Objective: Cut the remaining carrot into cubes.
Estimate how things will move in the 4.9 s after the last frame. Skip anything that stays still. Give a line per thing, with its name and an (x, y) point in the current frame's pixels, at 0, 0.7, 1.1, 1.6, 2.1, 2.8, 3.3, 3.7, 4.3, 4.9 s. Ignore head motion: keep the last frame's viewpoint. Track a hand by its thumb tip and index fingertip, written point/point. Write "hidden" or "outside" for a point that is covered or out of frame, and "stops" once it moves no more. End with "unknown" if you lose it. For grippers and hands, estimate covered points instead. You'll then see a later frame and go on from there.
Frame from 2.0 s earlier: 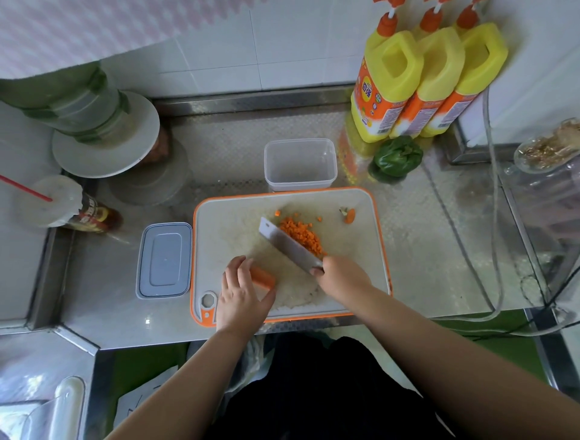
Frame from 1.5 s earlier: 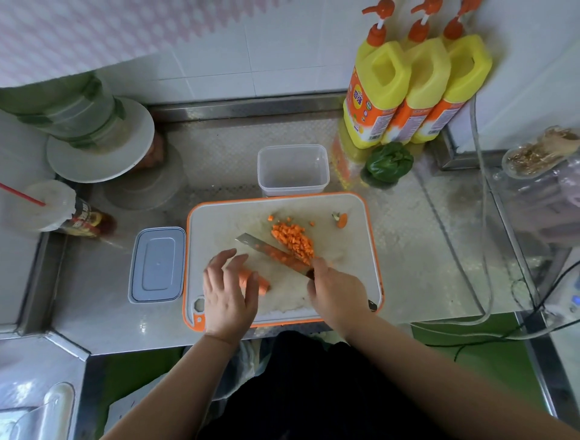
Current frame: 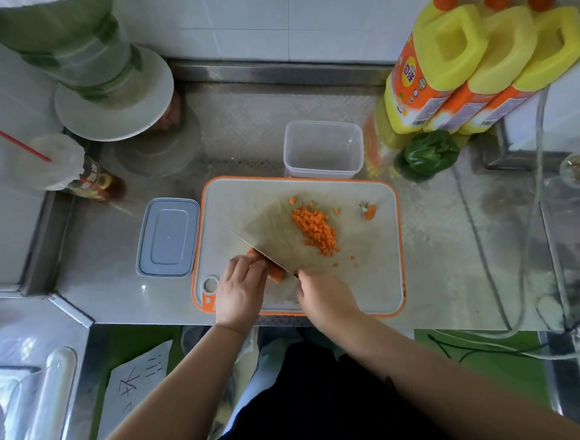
right hand: (300, 280)/(302, 283) (301, 273)/(294, 277) (298, 270)/(289, 274) (297, 278)/(297, 280) (292, 266)/(301, 278) (301, 282)/(290, 279) (294, 276)/(292, 277) (295, 279)/(294, 275) (308, 286)/(307, 285) (311, 290)/(300, 283)

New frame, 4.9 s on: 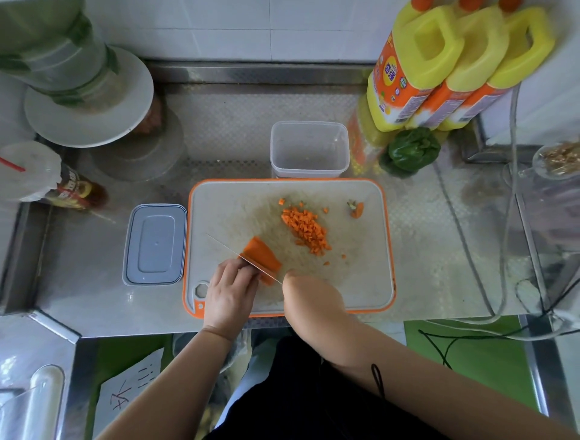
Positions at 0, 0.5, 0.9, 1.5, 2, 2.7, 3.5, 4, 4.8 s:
right hand: (305, 290)/(293, 283) (294, 289)/(286, 278) (293, 284)/(287, 282) (304, 288)/(299, 290) (295, 292)/(292, 292) (288, 287)/(286, 282) (304, 295)/(296, 291) (306, 300)/(297, 293) (299, 293)/(293, 292)

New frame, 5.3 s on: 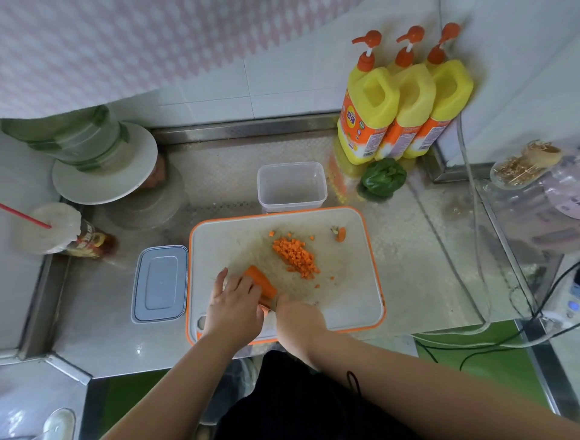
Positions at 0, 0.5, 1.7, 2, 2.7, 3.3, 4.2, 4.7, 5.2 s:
kitchen knife with black handle: (262, 300) (263, 300) (285, 241) (289, 248) (290, 251) (288, 252) (254, 285) (254, 276) (254, 277)
carrot piece: (256, 304) (258, 304) (251, 304) (251, 304) (251, 304) (251, 304) (252, 295) (253, 288) (254, 287)
stack of carrot slices: (260, 281) (261, 280) (266, 276) (265, 283) (265, 287) (263, 271) (255, 266) stops
left hand: (252, 312)/(251, 302) (253, 309)/(258, 284) (264, 267)/(266, 257) (262, 286)/(267, 267) (257, 285)/(271, 272) (256, 275)/(268, 255) (252, 306)/(234, 281) (246, 289)/(248, 283) (248, 283)/(250, 282)
right hand: (290, 315)/(284, 297) (287, 312)/(283, 297) (300, 268)/(305, 269) (305, 277)/(310, 277) (307, 281)/(311, 279) (305, 280)/(310, 278) (282, 301)/(290, 305) (279, 291)/(287, 295) (278, 292)/(286, 297)

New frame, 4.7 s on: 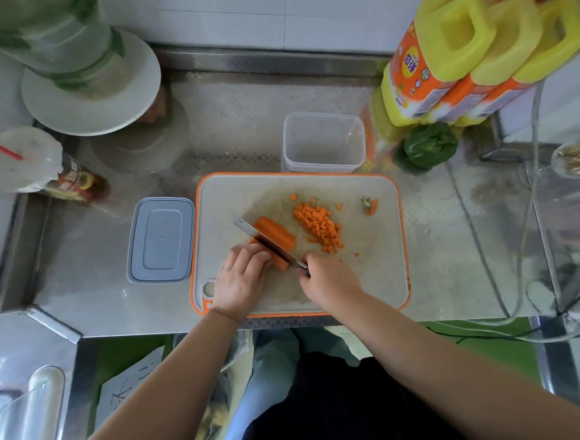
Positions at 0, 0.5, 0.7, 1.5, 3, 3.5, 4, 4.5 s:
right hand: (300, 265)/(308, 269) (300, 266)/(309, 272) (304, 270)/(313, 278) (313, 278)/(309, 274) (302, 273)/(296, 262) (291, 266)/(289, 244) (299, 259)/(299, 255) (309, 277)/(306, 281)

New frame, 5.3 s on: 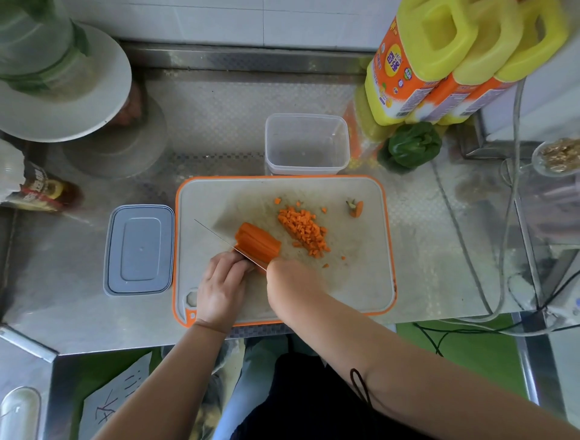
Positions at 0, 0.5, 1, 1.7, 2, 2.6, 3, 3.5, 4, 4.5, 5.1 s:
right hand: (286, 283)/(281, 271) (284, 278)/(278, 268) (278, 270)/(274, 251) (285, 276)/(295, 290) (283, 275)/(293, 286) (280, 272)/(281, 273) (278, 271)/(275, 265) (278, 273)/(276, 263) (283, 274)/(281, 266) (282, 274)/(281, 270) (287, 274)/(283, 273)

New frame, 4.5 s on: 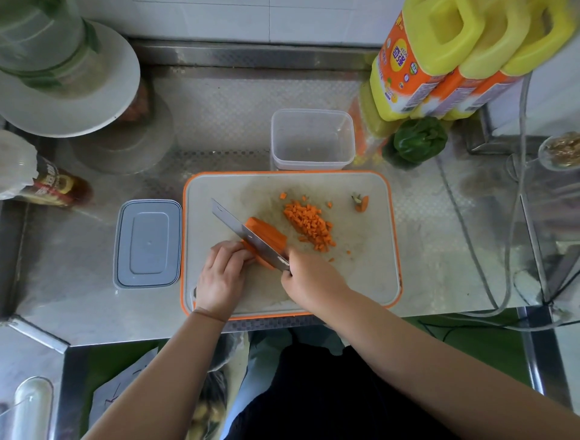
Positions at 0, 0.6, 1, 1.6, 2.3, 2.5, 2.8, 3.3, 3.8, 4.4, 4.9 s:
kitchen knife with black handle: (253, 239) (249, 244) (246, 244) (245, 242) (244, 244) (243, 244) (242, 239) (255, 227) (277, 235) (294, 233) (270, 247)
carrot piece: (257, 257) (259, 257) (258, 258) (258, 257) (257, 255) (256, 256) (256, 255) (254, 254) (253, 254) (258, 258) (253, 283)
left hand: (240, 256)/(247, 250) (237, 256)/(245, 253) (236, 254)/(243, 253) (233, 255)/(244, 252) (234, 255)/(242, 252) (235, 255)/(243, 253) (244, 259)/(242, 249) (248, 259)/(237, 249) (243, 259)/(238, 243) (251, 258)/(247, 244) (245, 279)/(248, 271)
right hand: (288, 267)/(288, 263) (293, 267)/(290, 266) (294, 266)/(287, 263) (291, 264)/(286, 261) (287, 266)/(284, 259) (284, 268)/(280, 254) (284, 265)/(282, 250) (287, 257)/(287, 251) (305, 269)/(302, 261) (317, 268)/(316, 259) (305, 270)/(312, 273)

